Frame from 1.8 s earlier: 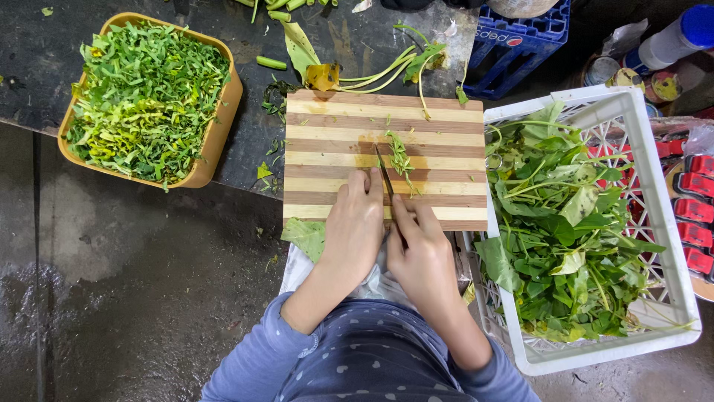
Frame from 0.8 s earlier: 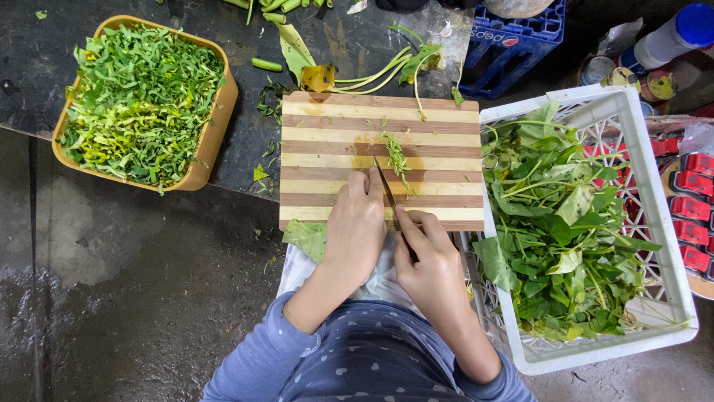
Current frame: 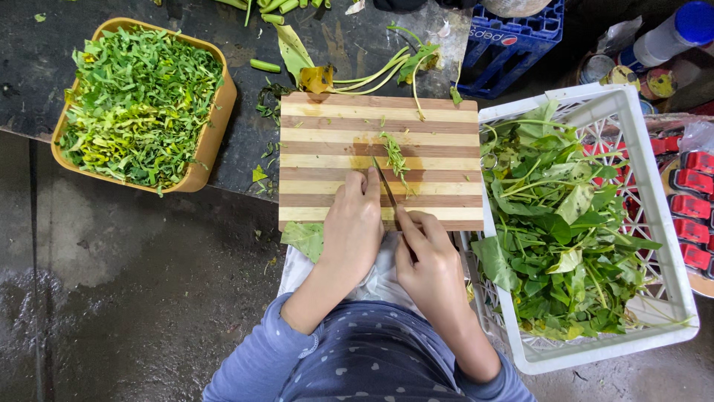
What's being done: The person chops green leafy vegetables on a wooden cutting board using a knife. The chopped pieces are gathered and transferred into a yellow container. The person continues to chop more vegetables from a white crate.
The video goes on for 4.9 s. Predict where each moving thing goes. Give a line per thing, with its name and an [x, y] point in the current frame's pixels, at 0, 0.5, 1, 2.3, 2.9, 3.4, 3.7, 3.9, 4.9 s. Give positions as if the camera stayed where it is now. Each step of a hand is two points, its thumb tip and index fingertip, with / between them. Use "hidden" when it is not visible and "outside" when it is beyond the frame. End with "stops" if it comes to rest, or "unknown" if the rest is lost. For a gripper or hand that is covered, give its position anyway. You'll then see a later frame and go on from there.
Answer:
small kitchen knife: [390, 198] [389, 200] [378, 175] [381, 176] [386, 197] [387, 195] [389, 200] [385, 190] [391, 197]
bunch of green leaves: [334, 221] [333, 223] [334, 224] [343, 222] [344, 220] [345, 221] [345, 222] [346, 220] [375, 221]
right hand: [402, 239]/[401, 208] [399, 243]/[399, 211] [388, 217]/[387, 186] [389, 217]/[388, 187] [394, 239]/[393, 207] [398, 234]/[397, 204] [399, 243]/[398, 210] [394, 233]/[394, 203] [399, 239]/[399, 208]

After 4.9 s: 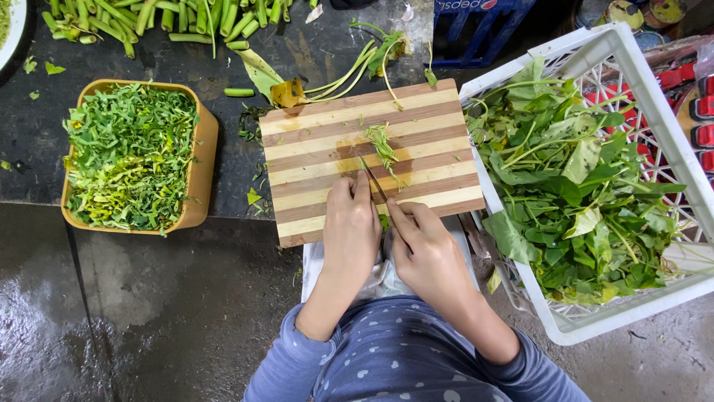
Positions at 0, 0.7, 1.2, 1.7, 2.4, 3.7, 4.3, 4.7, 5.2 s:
small kitchen knife: [380, 192] [371, 176] [396, 185] [383, 194] [384, 200] [382, 199] [379, 203] [367, 182] [383, 197]
right hand: [396, 232]/[391, 201] [387, 220]/[381, 187] [405, 223]/[401, 190] [398, 238]/[393, 207] [399, 243]/[393, 211] [398, 244]/[392, 214] [397, 245]/[391, 217] [382, 226]/[378, 195] [397, 235]/[392, 208]

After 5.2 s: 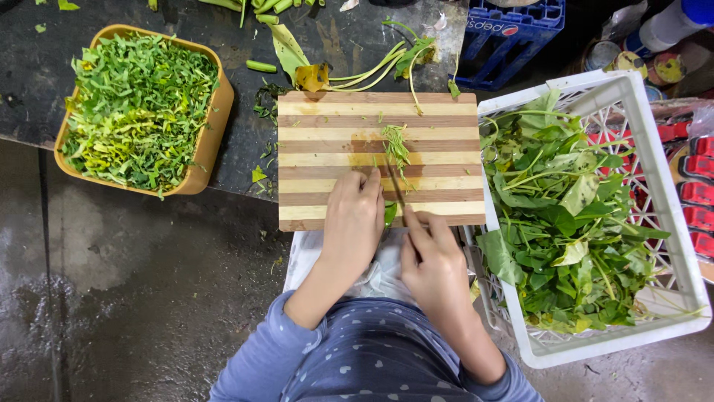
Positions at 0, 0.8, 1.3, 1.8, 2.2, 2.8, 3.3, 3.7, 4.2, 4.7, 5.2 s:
small kitchen knife: [399, 195] [392, 194] [387, 183] [392, 192] [387, 182] [393, 198] [391, 182] [390, 194] [389, 192] [391, 193] [385, 182]
right hand: [406, 236]/[407, 209] [403, 230]/[400, 198] [398, 229]/[396, 198] [404, 236]/[403, 206] [399, 221]/[396, 191] [403, 241]/[403, 214] [403, 223]/[401, 194] [401, 237]/[400, 208] [398, 237]/[398, 207] [402, 235]/[402, 207] [391, 227]/[391, 195]

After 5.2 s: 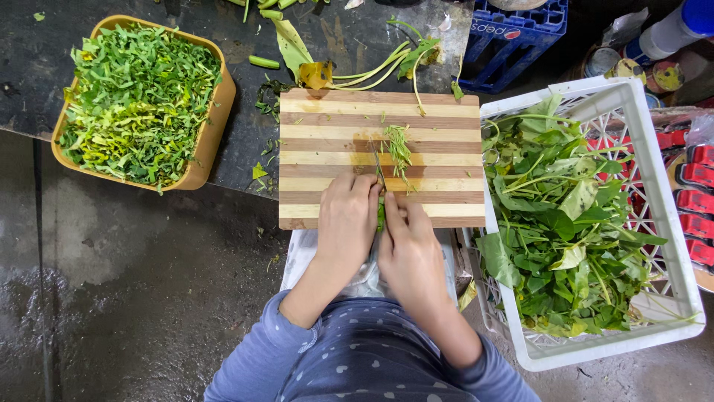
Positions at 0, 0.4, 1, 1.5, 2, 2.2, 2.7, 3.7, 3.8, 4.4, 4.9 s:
small kitchen knife: [383, 182] [387, 198] [387, 203] [379, 178] [395, 194] [389, 198] [382, 177] [390, 200] [387, 194] [395, 195] [389, 202]
right hand: [388, 227]/[389, 195] [395, 245]/[396, 218] [396, 246]/[397, 216] [385, 224]/[386, 192] [401, 233]/[402, 204] [397, 238]/[398, 208] [388, 217]/[389, 190] [400, 246]/[400, 217] [396, 240]/[397, 212] [403, 236]/[405, 207] [395, 245]/[395, 214]

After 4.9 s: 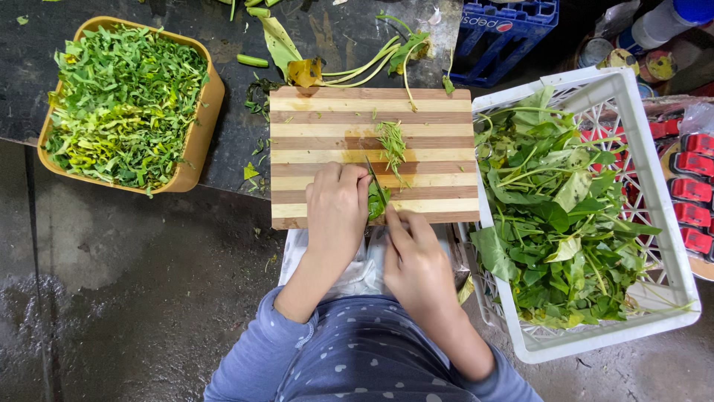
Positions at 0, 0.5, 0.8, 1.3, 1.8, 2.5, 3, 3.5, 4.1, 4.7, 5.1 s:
small kitchen knife: [383, 198] [402, 187] [396, 190] [393, 194] [385, 183] [407, 187] [389, 179] [402, 191] [390, 186] [402, 189] [391, 194]
bunch of green leaves: [374, 200] [376, 200] [374, 194] [374, 187] [374, 188] [374, 175] [374, 177] stops
left hand: [367, 178]/[365, 177] [370, 184]/[365, 177] [376, 188]/[369, 176] [371, 177]/[366, 171] [373, 178]/[368, 172] [377, 172]/[373, 162] [380, 174]/[375, 167] [375, 170]/[370, 166] stops
right hand: [391, 240]/[390, 210] [411, 231]/[411, 200] [404, 230]/[405, 201] [401, 236]/[401, 205] [391, 224]/[388, 191] [412, 225]/[414, 196] [395, 226]/[396, 192] [409, 233]/[409, 202] [397, 224]/[396, 193] [408, 231]/[410, 202] [400, 239]/[399, 210]

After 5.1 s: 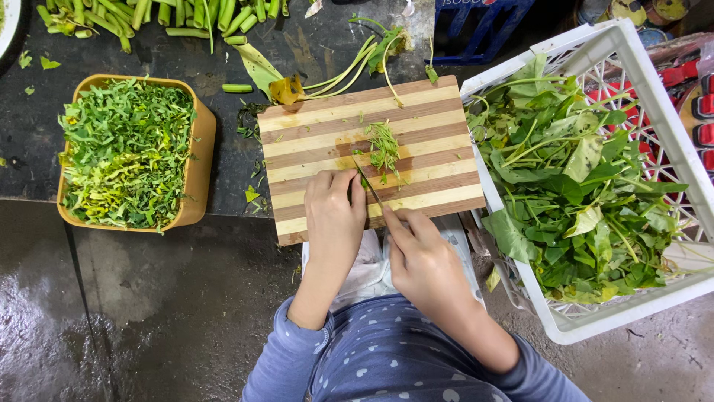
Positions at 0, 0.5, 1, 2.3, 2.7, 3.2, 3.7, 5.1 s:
small kitchen knife: [376, 197] [377, 194] [372, 201] [369, 202] [357, 181] [382, 187] [370, 193] [373, 195]
right hand: [392, 241]/[386, 211] [393, 237]/[389, 206] [389, 241]/[383, 212] [387, 242]/[382, 212] [376, 220]/[366, 189] [395, 221]/[392, 193] [390, 236]/[383, 206] [393, 236]/[386, 206]

